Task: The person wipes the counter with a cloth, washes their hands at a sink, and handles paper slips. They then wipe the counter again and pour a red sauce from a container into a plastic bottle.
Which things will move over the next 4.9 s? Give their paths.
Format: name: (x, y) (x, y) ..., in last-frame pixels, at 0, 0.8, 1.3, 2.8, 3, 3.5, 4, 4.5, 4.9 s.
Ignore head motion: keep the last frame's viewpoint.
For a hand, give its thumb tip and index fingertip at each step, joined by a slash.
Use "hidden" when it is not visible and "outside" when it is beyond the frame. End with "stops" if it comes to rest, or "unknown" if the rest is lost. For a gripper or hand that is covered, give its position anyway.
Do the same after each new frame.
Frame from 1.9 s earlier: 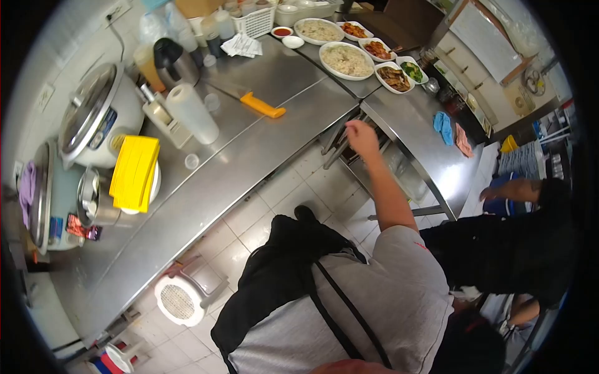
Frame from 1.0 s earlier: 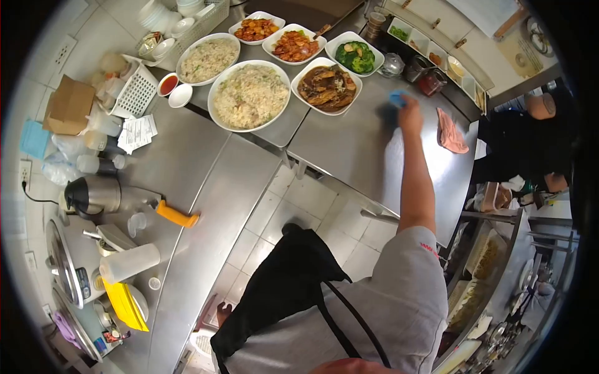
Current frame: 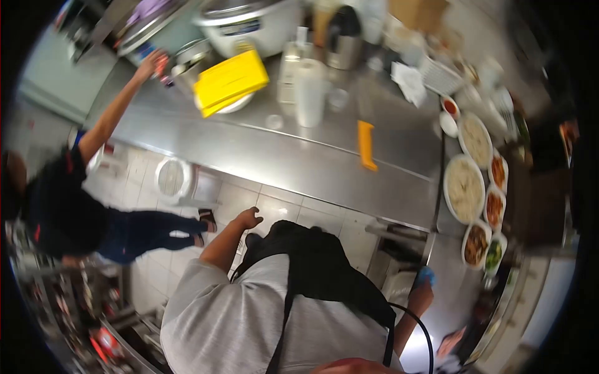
blue cleaning cloth: (425, 278) (164, 166) (169, 135) (157, 89) (135, 103) (104, 110) (149, 122) (152, 86) (125, 94)
left hand: (261, 219)/(256, 209) (190, 288)/(192, 293) (185, 262)/(186, 265) (137, 239)/(138, 241) (120, 223)/(121, 224) (115, 201)/(116, 199) (115, 180)/(117, 177) (111, 190)/(112, 190) (110, 206)/(112, 207)
right hand: (423, 283)/(427, 279) (179, 161)/(178, 155) (172, 154)/(174, 132) (158, 87)/(167, 77) (135, 106)/(140, 97) (108, 104)/(110, 101) (152, 116)/(161, 114) (152, 82)/(160, 75) (123, 99)/(126, 92)

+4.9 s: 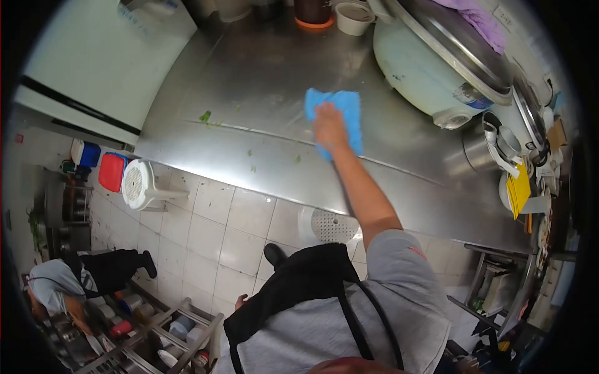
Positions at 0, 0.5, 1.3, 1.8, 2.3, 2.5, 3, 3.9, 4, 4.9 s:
blue cleaning cloth: (336, 118) (198, 207) (340, 168) (468, 268) (492, 194) (466, 188) (368, 76) (355, 154) (384, 181) (364, 128)
left hand: (250, 299)/(246, 295) (198, 298)/(196, 297) (201, 264)/(198, 260) (224, 226)/(227, 217) (245, 233)/(237, 226) (236, 229)/(227, 227) (229, 263)/(223, 262) (189, 273)/(187, 270) (185, 268)/(184, 265) (195, 255)/(192, 252)
right hand: (316, 122)/(318, 108) (205, 194)/(200, 183) (331, 172)/(337, 158) (479, 266)/(480, 266) (483, 176)/(488, 175) (451, 176)/(461, 172) (344, 77)/(348, 66) (349, 168)/(358, 156) (369, 186)/(376, 175) (354, 121)/(370, 118)

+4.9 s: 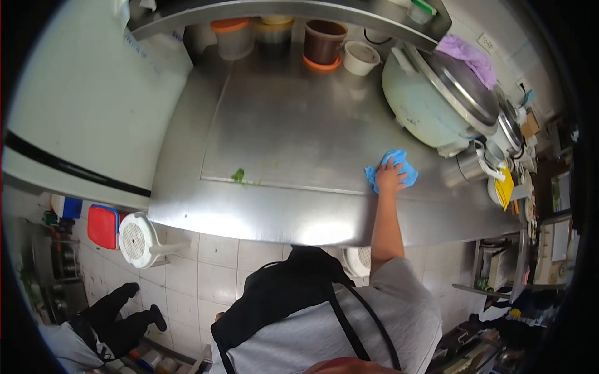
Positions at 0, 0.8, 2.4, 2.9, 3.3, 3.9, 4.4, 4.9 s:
blue cleaning cloth: (392, 171) (326, 105) (169, 265) (201, 206) (354, 148) (252, 65) (172, 121) (139, 263)
left hand: (229, 309)/(223, 306) (244, 314)/(240, 316) (223, 331)/(216, 326) (225, 336)/(221, 334) (200, 306)/(199, 306) (209, 298)/(205, 299) (213, 302)/(211, 305) (202, 323)/(201, 324)
right hand: (384, 166)/(395, 161) (325, 114)/(315, 103) (180, 259)/(170, 258) (207, 231)/(196, 218) (345, 148)/(359, 141) (237, 71)/(246, 61) (167, 139)/(165, 130) (134, 241)/(137, 244)

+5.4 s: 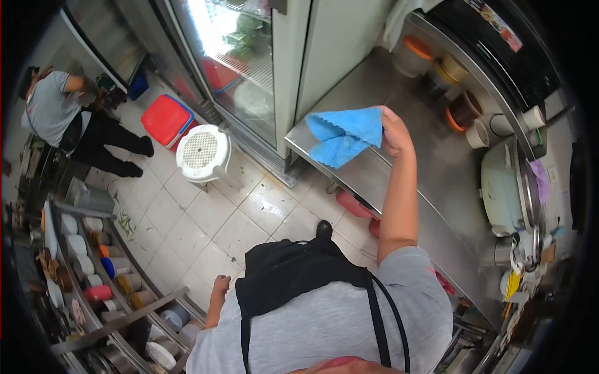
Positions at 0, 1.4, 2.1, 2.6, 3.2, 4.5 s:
blue cleaning cloth: (344, 134) (376, 145) (319, 134) (462, 242) (352, 84) (392, 266)
left hand: (230, 277)/(226, 277) (289, 233)/(281, 228) (263, 165)/(263, 163) (321, 136)/(324, 122) (325, 128)/(318, 115) (392, 251)/(393, 247)
right hand: (374, 113)/(369, 111) (365, 159)/(365, 148) (315, 146)/(312, 134) (462, 234)/(464, 244) (347, 92)/(348, 89) (415, 267)/(414, 263)

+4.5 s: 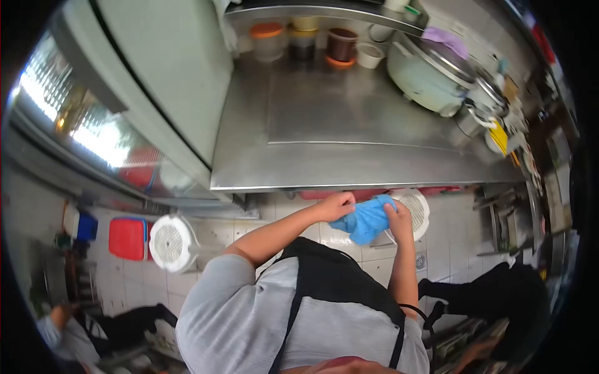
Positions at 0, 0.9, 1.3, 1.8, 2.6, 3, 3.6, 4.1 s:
blue cleaning cloth: (365, 219) (272, 173) (286, 138) (245, 93) (394, 154) (332, 121) (435, 158) (501, 204)
left hand: (354, 208)/(353, 204) (274, 172)/(262, 161) (307, 140)/(294, 125) (252, 86)/(242, 80) (400, 173)/(410, 160) (342, 122)/(326, 109) (446, 161)/(441, 144) (500, 199)/(501, 198)
right hand: (385, 204)/(382, 201) (384, 240)/(383, 237) (399, 189)/(400, 185) (378, 164)/(383, 158) (398, 181)/(413, 177) (392, 314)/(385, 322) (436, 294)/(431, 299) (464, 292)/(459, 297)

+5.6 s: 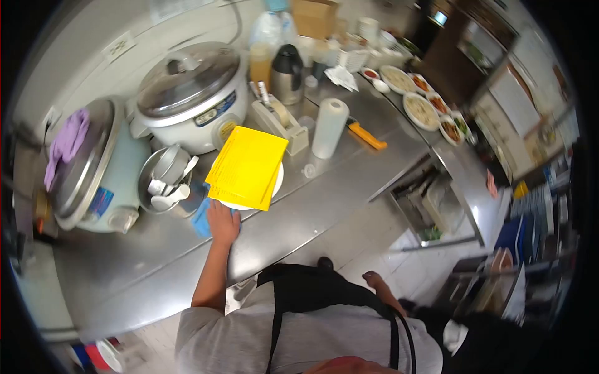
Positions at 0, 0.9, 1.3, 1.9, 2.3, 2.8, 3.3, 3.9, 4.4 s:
blue cleaning cloth: (204, 218) (275, 287) outside outside outside outside outside outside hidden
left hand: (237, 212)/(227, 196) (275, 303)/(267, 294) outside outside outside outside outside outside unknown
right hand: (361, 276)/(363, 277) (323, 230)/(324, 229) (279, 285)/(280, 281) (185, 333)/(188, 329) (151, 370)/(149, 365) (140, 367)/(140, 362) outside/(112, 373) (106, 354)/(106, 352) (88, 354)/(89, 353)

